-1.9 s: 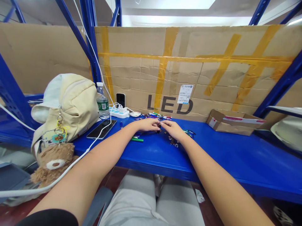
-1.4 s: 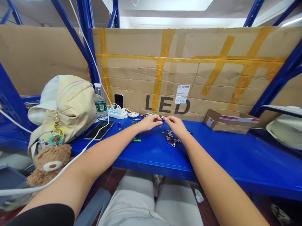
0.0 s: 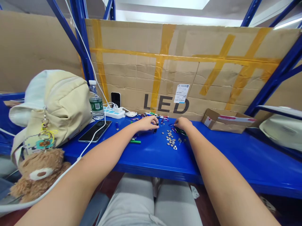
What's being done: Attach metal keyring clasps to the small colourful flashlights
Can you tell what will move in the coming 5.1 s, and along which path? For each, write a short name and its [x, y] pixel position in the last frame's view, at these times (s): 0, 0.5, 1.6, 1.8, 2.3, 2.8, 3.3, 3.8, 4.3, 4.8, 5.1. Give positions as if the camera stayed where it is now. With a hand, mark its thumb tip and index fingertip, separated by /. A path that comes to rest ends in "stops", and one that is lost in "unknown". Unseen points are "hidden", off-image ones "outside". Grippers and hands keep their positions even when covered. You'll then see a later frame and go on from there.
left hand: [159, 128]/[158, 124] [158, 127]/[157, 124] [158, 128]/[158, 124] [159, 129]/[159, 123] [160, 129]/[162, 123] [160, 128]/[164, 124] [160, 130]/[161, 125] [160, 129]/[159, 124] [158, 124]/[157, 118] stops
right hand: [175, 125]/[175, 125] [177, 127]/[176, 127] [162, 121]/[160, 121] [167, 124]/[163, 122] [164, 127]/[161, 127] [167, 127]/[163, 127] [164, 122]/[162, 120] [160, 123]/[159, 121] [163, 123]/[160, 122] [161, 124]/[159, 124] [160, 126]/[159, 127]

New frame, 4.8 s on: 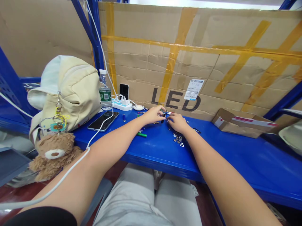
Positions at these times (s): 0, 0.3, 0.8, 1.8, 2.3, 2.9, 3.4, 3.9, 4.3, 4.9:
left hand: [165, 119]/[165, 112] [165, 121]/[166, 114] [165, 123]/[167, 116] [164, 123]/[167, 117] [165, 123]/[167, 116] [165, 123]/[168, 117] [166, 121]/[169, 120] [170, 117]/[172, 117] [167, 120]/[166, 123] [167, 114]/[168, 115]
right hand: [168, 120]/[166, 119] [168, 121]/[166, 123] [169, 124]/[168, 124] [168, 118]/[166, 119] [187, 116]/[184, 114] [188, 123]/[184, 121] [169, 120]/[172, 120] [170, 116]/[171, 117] [169, 119]/[168, 120] [168, 110]/[168, 113]

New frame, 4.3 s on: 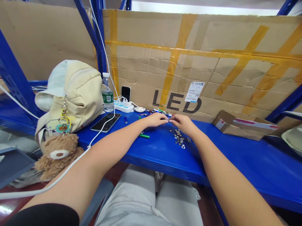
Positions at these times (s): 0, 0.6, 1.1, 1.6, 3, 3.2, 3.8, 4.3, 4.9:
left hand: [168, 121]/[167, 125] [168, 115]/[169, 117] [163, 112]/[163, 115] unknown
right hand: [170, 120]/[170, 122] [169, 112]/[169, 115] [111, 123]/[107, 123] [153, 108]/[150, 106] [167, 117]/[169, 122] [169, 119]/[169, 122] [167, 119]/[168, 125] [181, 116]/[181, 121] [200, 133]/[197, 132]

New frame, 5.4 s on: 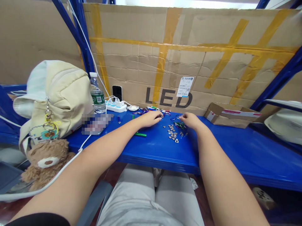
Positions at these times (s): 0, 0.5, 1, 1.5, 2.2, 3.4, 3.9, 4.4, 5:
small black flashlight: hidden hidden hidden hidden [156, 121] [146, 113] [141, 102] hidden hidden
small green flashlight: [133, 117] [133, 117] [133, 117] [133, 117] [133, 117] [133, 117] [133, 117] [140, 121] [150, 126]
left hand: [161, 118]/[163, 118] [162, 113]/[158, 117] [162, 113]/[158, 117] [161, 118]/[162, 119] [160, 119]/[162, 117] [150, 109]/[152, 110] [139, 96]/[141, 93] [135, 118]/[133, 117] [146, 119]/[148, 116]
right hand: [179, 118]/[181, 122] [162, 116]/[164, 121] [161, 117]/[162, 120] [162, 115]/[162, 119] [161, 115]/[159, 119] [163, 113]/[164, 118] [162, 118]/[163, 120] [162, 118]/[162, 121] [159, 123]/[154, 122]

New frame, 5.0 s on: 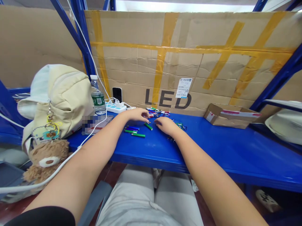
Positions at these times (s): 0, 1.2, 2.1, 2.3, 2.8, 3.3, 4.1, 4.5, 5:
small green flashlight: [149, 127] [154, 124] [151, 123] [151, 123] [152, 121] [153, 120] stops
metal keyring clasp: hidden hidden hidden [166, 127] [160, 119] [156, 119] stops
left hand: [145, 120]/[147, 118] [154, 123]/[154, 122] [151, 124]/[153, 122] [151, 124]/[153, 123] [154, 125]/[155, 122] stops

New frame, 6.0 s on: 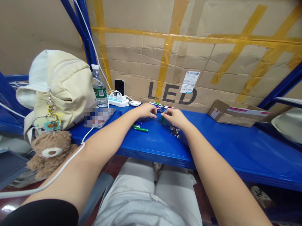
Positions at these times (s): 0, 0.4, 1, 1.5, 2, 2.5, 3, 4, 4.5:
small green flashlight: [163, 120] [166, 122] [165, 120] [164, 118] [162, 111] [162, 116] [161, 117] [164, 113] [164, 111]
metal keyring clasp: hidden hidden hidden hidden hidden [181, 128] [167, 115] [168, 109] [167, 108]
left hand: [155, 118]/[156, 115] [150, 118]/[152, 118] [161, 114]/[164, 108] [161, 115]/[163, 107] [162, 115]/[160, 114] [160, 120]/[161, 118] [160, 121]/[162, 118] [166, 116]/[165, 117] [164, 113]/[164, 113]
right hand: [161, 114]/[162, 117] [162, 116]/[162, 117] [163, 116]/[162, 116] [163, 115]/[162, 115] [175, 111]/[175, 111] [180, 129]/[186, 130] [172, 117]/[167, 113] [170, 110]/[167, 107] [169, 110]/[167, 107]

